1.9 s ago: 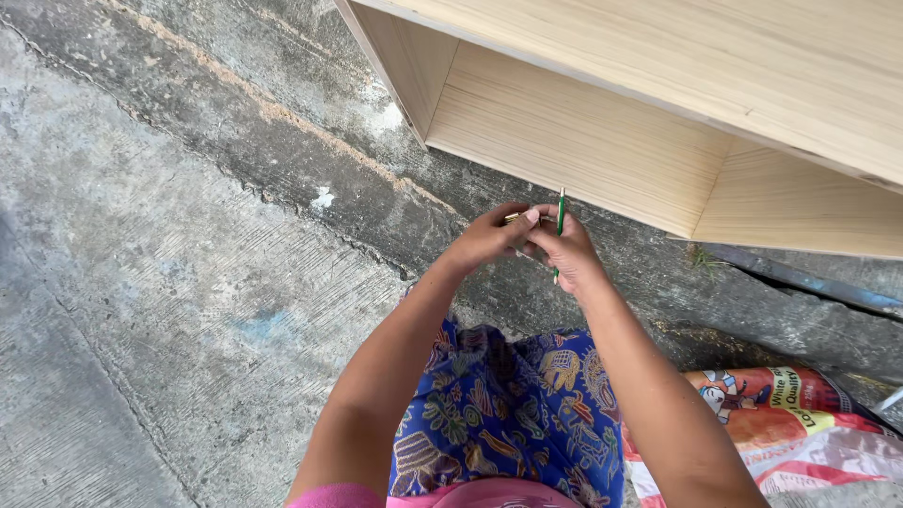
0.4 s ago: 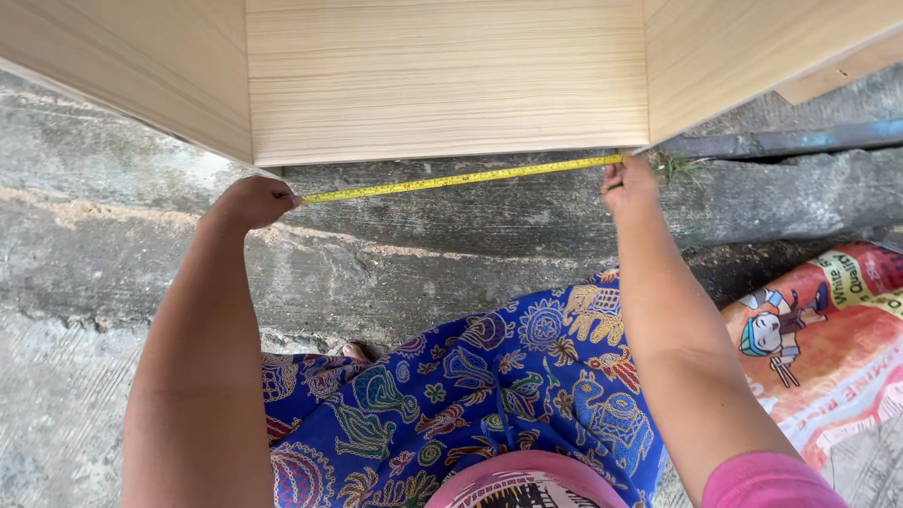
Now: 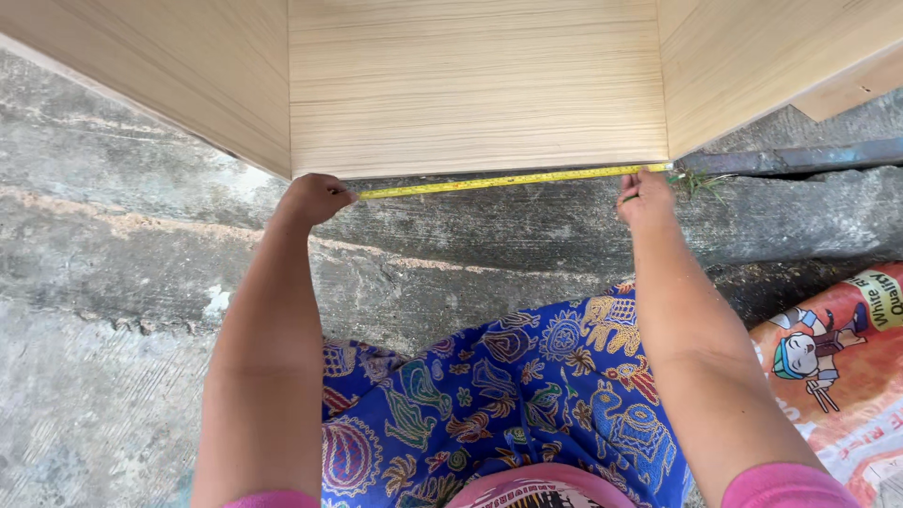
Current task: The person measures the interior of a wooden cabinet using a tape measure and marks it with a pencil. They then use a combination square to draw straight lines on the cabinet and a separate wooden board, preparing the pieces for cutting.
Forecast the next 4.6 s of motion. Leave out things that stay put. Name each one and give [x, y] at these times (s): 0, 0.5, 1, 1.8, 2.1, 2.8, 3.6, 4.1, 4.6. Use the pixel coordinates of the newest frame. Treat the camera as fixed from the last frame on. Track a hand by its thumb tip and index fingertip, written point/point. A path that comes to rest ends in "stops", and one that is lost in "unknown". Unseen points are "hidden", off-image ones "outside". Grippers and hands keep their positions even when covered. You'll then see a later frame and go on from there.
yellow tape measure: [494, 182] [470, 186] [471, 178] [477, 170] [480, 173] [488, 176] stops
green pencil: [638, 192] [648, 188] [650, 181] [672, 175] [670, 173] [688, 176] [690, 177] [693, 173] [699, 171]
left hand: [354, 197]/[350, 194] [305, 208]/[291, 203] [302, 197]/[295, 192] [312, 185]/[290, 180] [310, 191]/[289, 207] [303, 192]/[282, 198] [297, 186]/[277, 190] [287, 186]/[289, 187] [284, 183]/[277, 190]
right hand: [644, 170]/[641, 172] [634, 174]/[633, 174] [635, 170]/[634, 170] [648, 159]/[645, 158] [646, 159]/[644, 157] [661, 166]/[662, 163] [664, 171]/[668, 163] [667, 170]/[667, 162] [671, 165]/[665, 160]

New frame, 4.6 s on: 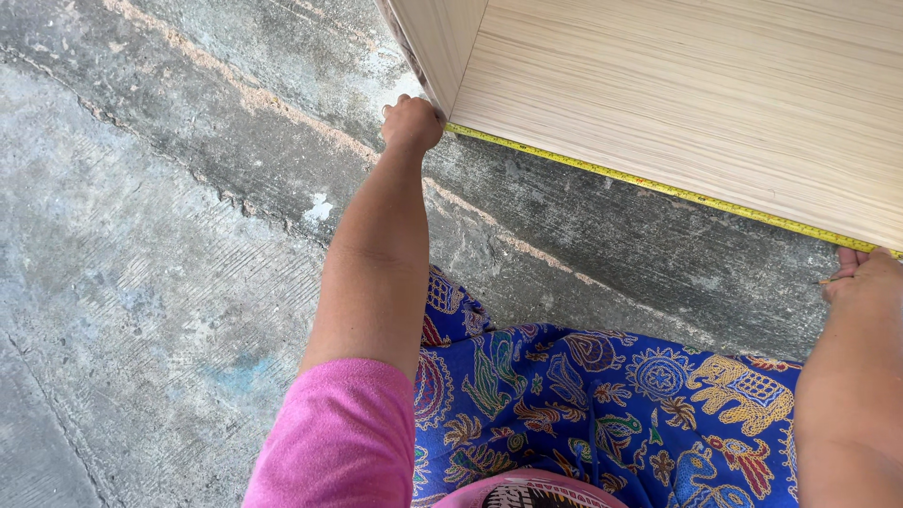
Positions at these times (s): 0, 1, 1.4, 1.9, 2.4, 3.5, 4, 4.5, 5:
green pencil: outside outside [902, 263] [895, 263] outside [785, 193] [827, 190] [834, 186] [819, 202]
right hand: [869, 249]/[867, 242] [870, 263]/[867, 237] [856, 251]/[865, 248] [863, 262]/[860, 241] outside [730, 190]/[734, 179] [766, 187]/[771, 179] [772, 183]/[781, 176] [782, 215]/[773, 206]

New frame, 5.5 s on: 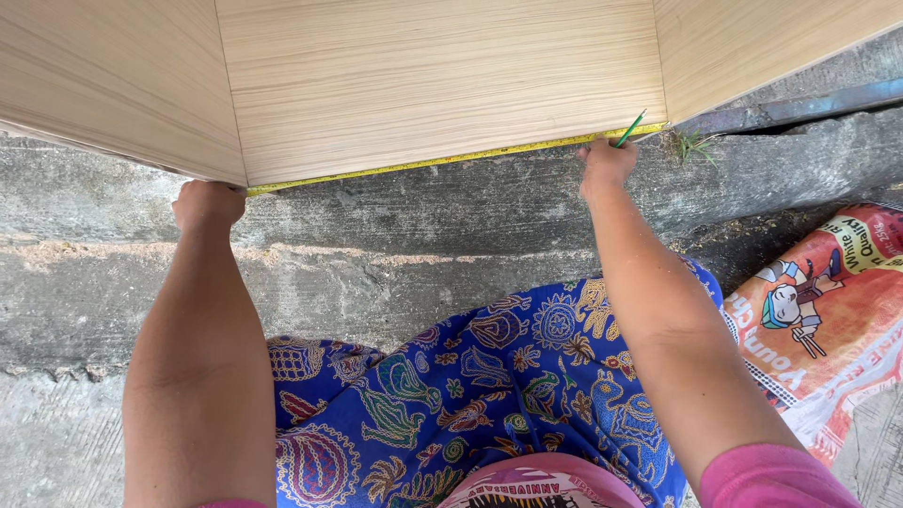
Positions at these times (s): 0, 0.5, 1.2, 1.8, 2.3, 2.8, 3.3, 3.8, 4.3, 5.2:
yellow tape measure: [449, 159] [437, 173] [385, 181] [299, 234] [288, 255] [317, 222] [426, 194] [425, 180] [450, 191] [449, 187]
green pencil: [626, 134] [632, 142] [541, 104] [403, 133] [368, 176] [406, 134] [615, 146] [626, 129] [650, 173] [652, 165]
left hand: [238, 190]/[218, 193] [247, 210]/[243, 208] [248, 261]/[233, 277] [219, 308]/[219, 308] [231, 289]/[230, 288] [268, 274]/[265, 280] [256, 251]/[249, 249] [272, 244]/[261, 240] [289, 227]/[281, 225] [285, 220]/[276, 216]
right hand: [601, 136]/[611, 141] [609, 142]/[616, 140] [505, 113]/[515, 107] [374, 158]/[381, 137] [354, 203]/[355, 194] [392, 158]/[393, 151] [586, 145]/[588, 149] [596, 123]/[601, 123] [622, 158]/[630, 161] [624, 160]/[634, 163]

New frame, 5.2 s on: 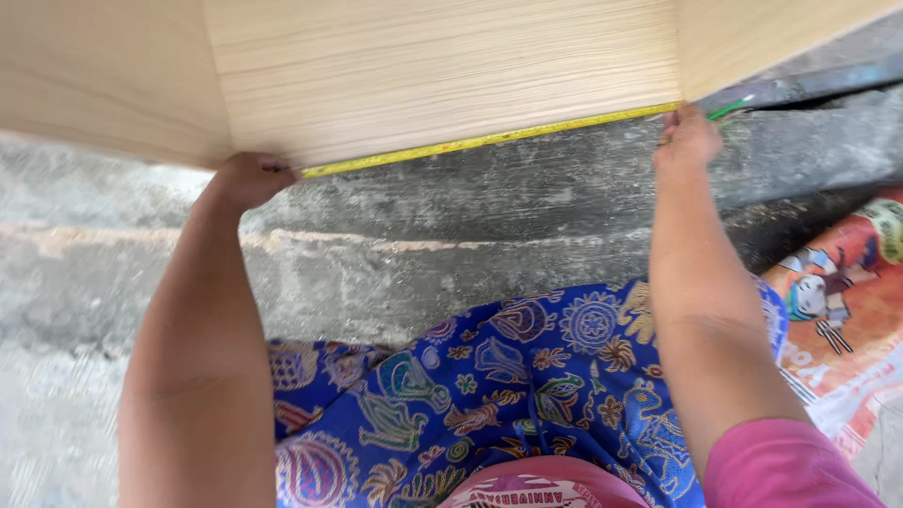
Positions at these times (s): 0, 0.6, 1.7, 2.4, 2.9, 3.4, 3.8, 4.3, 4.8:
yellow tape measure: [480, 141] [477, 145] [491, 141] [497, 139] [499, 140] [484, 143] [484, 141] [494, 140] [499, 137]
green pencil: [715, 116] hidden hidden [740, 116] [708, 102] [518, 162] [526, 161] [549, 146] [583, 125]
left hand: [301, 177]/[292, 173] [244, 192]/[234, 197] [256, 174]/[225, 179] [259, 172]/[227, 176] [262, 173]/[240, 177] [251, 181]/[245, 181] [251, 181]/[246, 178] [251, 182]/[247, 185] [251, 176]/[245, 177]
right hand: [682, 110]/[693, 114] [684, 108]/[702, 117] [710, 100]/[705, 104] [712, 109]/[717, 99] [695, 94]/[672, 95] [487, 155]/[480, 169] [489, 164]/[482, 156] [506, 146]/[499, 138] [542, 124]/[540, 116]

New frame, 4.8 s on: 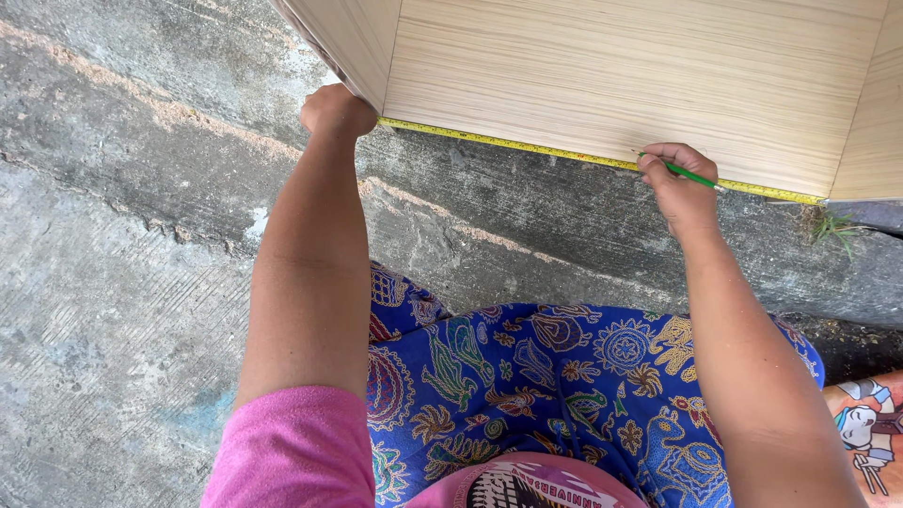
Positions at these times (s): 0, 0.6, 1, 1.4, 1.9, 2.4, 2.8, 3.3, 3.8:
green pencil: [681, 171] [690, 166] [678, 161] [666, 160] [657, 163] stops
right hand: [643, 157]/[644, 150] [645, 159]/[647, 147] [635, 161]/[637, 148] [630, 166]/[629, 149] [626, 168]/[624, 155] stops

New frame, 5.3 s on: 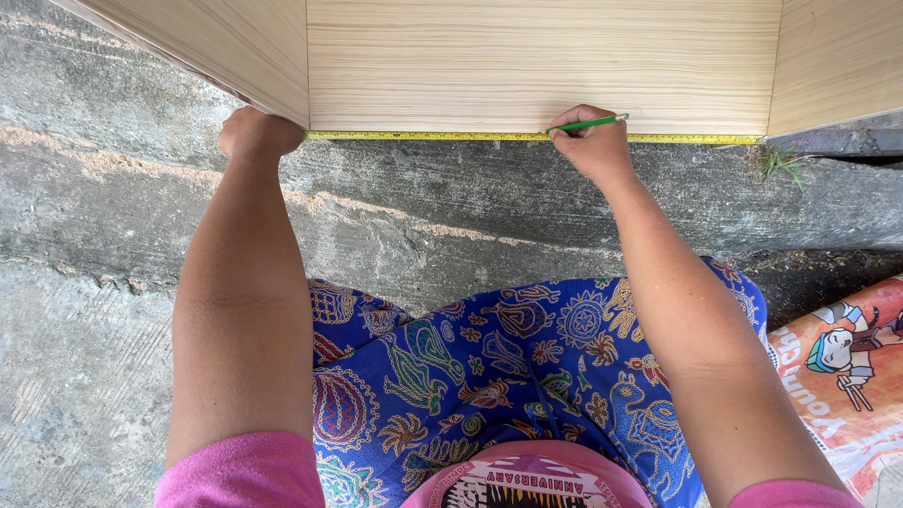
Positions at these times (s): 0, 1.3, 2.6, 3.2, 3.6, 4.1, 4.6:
yellow tape measure: [523, 137] [525, 136] [523, 136] [522, 135] [524, 136] [526, 137] [494, 182]
left hand: [281, 130]/[272, 133] [282, 130]/[272, 132] [282, 129]/[272, 134] [281, 129]/[272, 134] [281, 129]/[273, 134] [283, 127]/[273, 131] [325, 187]/[310, 185]

